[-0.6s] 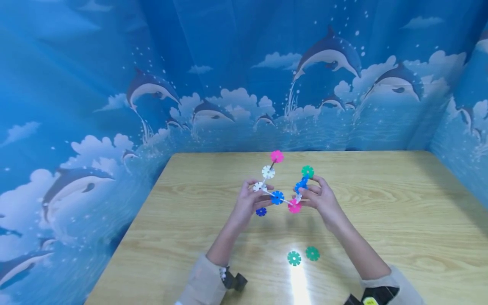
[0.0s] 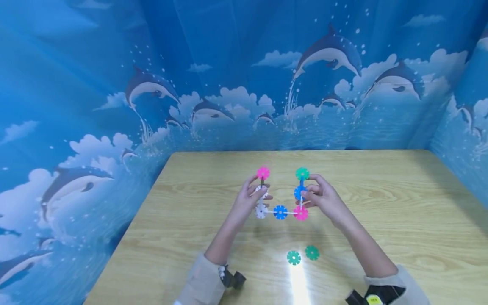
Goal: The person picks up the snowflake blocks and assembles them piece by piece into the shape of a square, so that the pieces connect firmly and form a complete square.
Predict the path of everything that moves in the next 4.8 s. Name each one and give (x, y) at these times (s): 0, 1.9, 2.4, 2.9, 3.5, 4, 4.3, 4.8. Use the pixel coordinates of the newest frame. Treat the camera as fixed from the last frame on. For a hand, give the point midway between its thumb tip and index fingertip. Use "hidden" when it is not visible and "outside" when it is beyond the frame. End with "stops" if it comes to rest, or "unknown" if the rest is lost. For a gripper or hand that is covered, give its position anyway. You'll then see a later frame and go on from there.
multicolored snowflake block assembly: (281, 213) (272, 209) (273, 210) (274, 215) (282, 232) (283, 231) (284, 232) (281, 235)
dark blue snowflake block: hidden hidden (279, 204) (307, 183) (291, 183) (283, 188) (282, 187) (279, 191)
left hand: (262, 181) (254, 178) (254, 177) (256, 177) (271, 188) (272, 189) (270, 188) (276, 191)
right hand: (303, 185) (260, 214) (280, 203) (307, 180) (291, 182) (283, 187) (282, 189) (279, 194)

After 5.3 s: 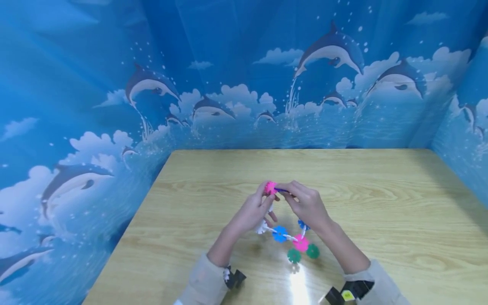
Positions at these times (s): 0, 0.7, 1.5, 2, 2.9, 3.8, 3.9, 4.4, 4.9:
multicolored snowflake block assembly: (280, 234) (275, 224) (275, 225) (275, 226) (275, 225) (278, 225) stops
dark blue snowflake block: (281, 190) (269, 182) (271, 183) (272, 184) (271, 183) (272, 184) (272, 184) (274, 184) (277, 184)
green snowflake block: (313, 251) (313, 251) (311, 250) (314, 238) (306, 200) (288, 185) stops
left hand: (276, 190) (261, 182) (263, 181) (264, 182) (262, 181) (264, 181) (264, 182) (266, 182) (270, 181)
right hand: (279, 191) (315, 201) (311, 250) (311, 238) (303, 197) (285, 182) stops

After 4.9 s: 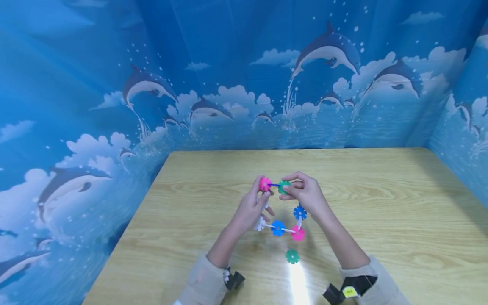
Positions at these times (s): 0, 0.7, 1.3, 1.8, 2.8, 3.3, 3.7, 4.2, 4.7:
multicolored snowflake block assembly: (278, 228) (276, 227) (272, 221) (269, 218) (271, 219) (270, 219) (271, 220) (271, 221) (273, 224)
dark blue snowflake block: (274, 185) (273, 184) (266, 180) (261, 177) (263, 178) (262, 178) (263, 179) (265, 180) (269, 182)
green snowflake block: (284, 187) (282, 187) (275, 181) (270, 178) (273, 180) (272, 180) (273, 180) (274, 182) (278, 184)
green snowflake block: (292, 256) (292, 256) (292, 256) (292, 256) (294, 251) (301, 231) (314, 206) (302, 184) (292, 185)
left hand: (267, 182) (266, 181) (257, 177) (252, 175) (254, 175) (254, 175) (255, 175) (257, 178) (260, 179)
right hand: (283, 184) (280, 183) (300, 180) (296, 228) (295, 251) (300, 229) (313, 206) (301, 184) (291, 187)

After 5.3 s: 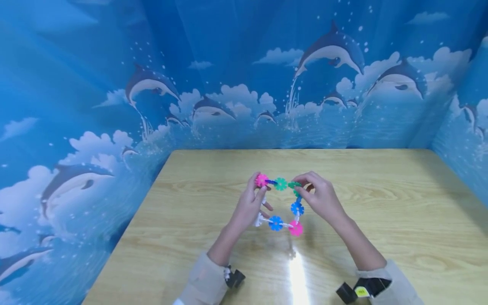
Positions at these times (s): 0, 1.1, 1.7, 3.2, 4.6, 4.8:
green snowflake block: (294, 185) (292, 187) (292, 188) (291, 188) (286, 178) (285, 179)
left hand: (262, 178) (263, 179) (265, 180) (270, 186) (257, 176) (259, 177)

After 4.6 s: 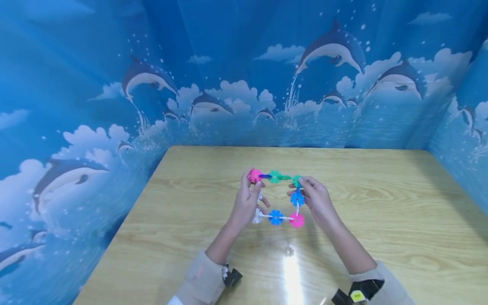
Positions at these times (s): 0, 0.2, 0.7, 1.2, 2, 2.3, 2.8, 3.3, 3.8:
multicolored snowflake block assembly: (275, 218) (276, 218) (278, 219) (279, 220) (284, 223) (282, 224) (282, 226) (285, 225) (292, 233)
dark blue snowflake block: (265, 176) (265, 177) (268, 178) (269, 178) (271, 183) (269, 184) (270, 185) (271, 184) (283, 194)
green snowflake block: (274, 176) (275, 178) (278, 179) (279, 179) (280, 182) (279, 183) (280, 185) (281, 184) (292, 194)
green snowflake block: (285, 177) (284, 178) (288, 179) (289, 180) (290, 182) (289, 183) (290, 186) (290, 184) (301, 195)
left hand: (256, 174) (258, 175) (261, 176) (261, 175) (260, 179) (260, 179) (262, 180) (263, 180) (274, 189)
right hand: (296, 179) (298, 180) (298, 179) (298, 178) (297, 176) (297, 178) (296, 179) (297, 177) (307, 191)

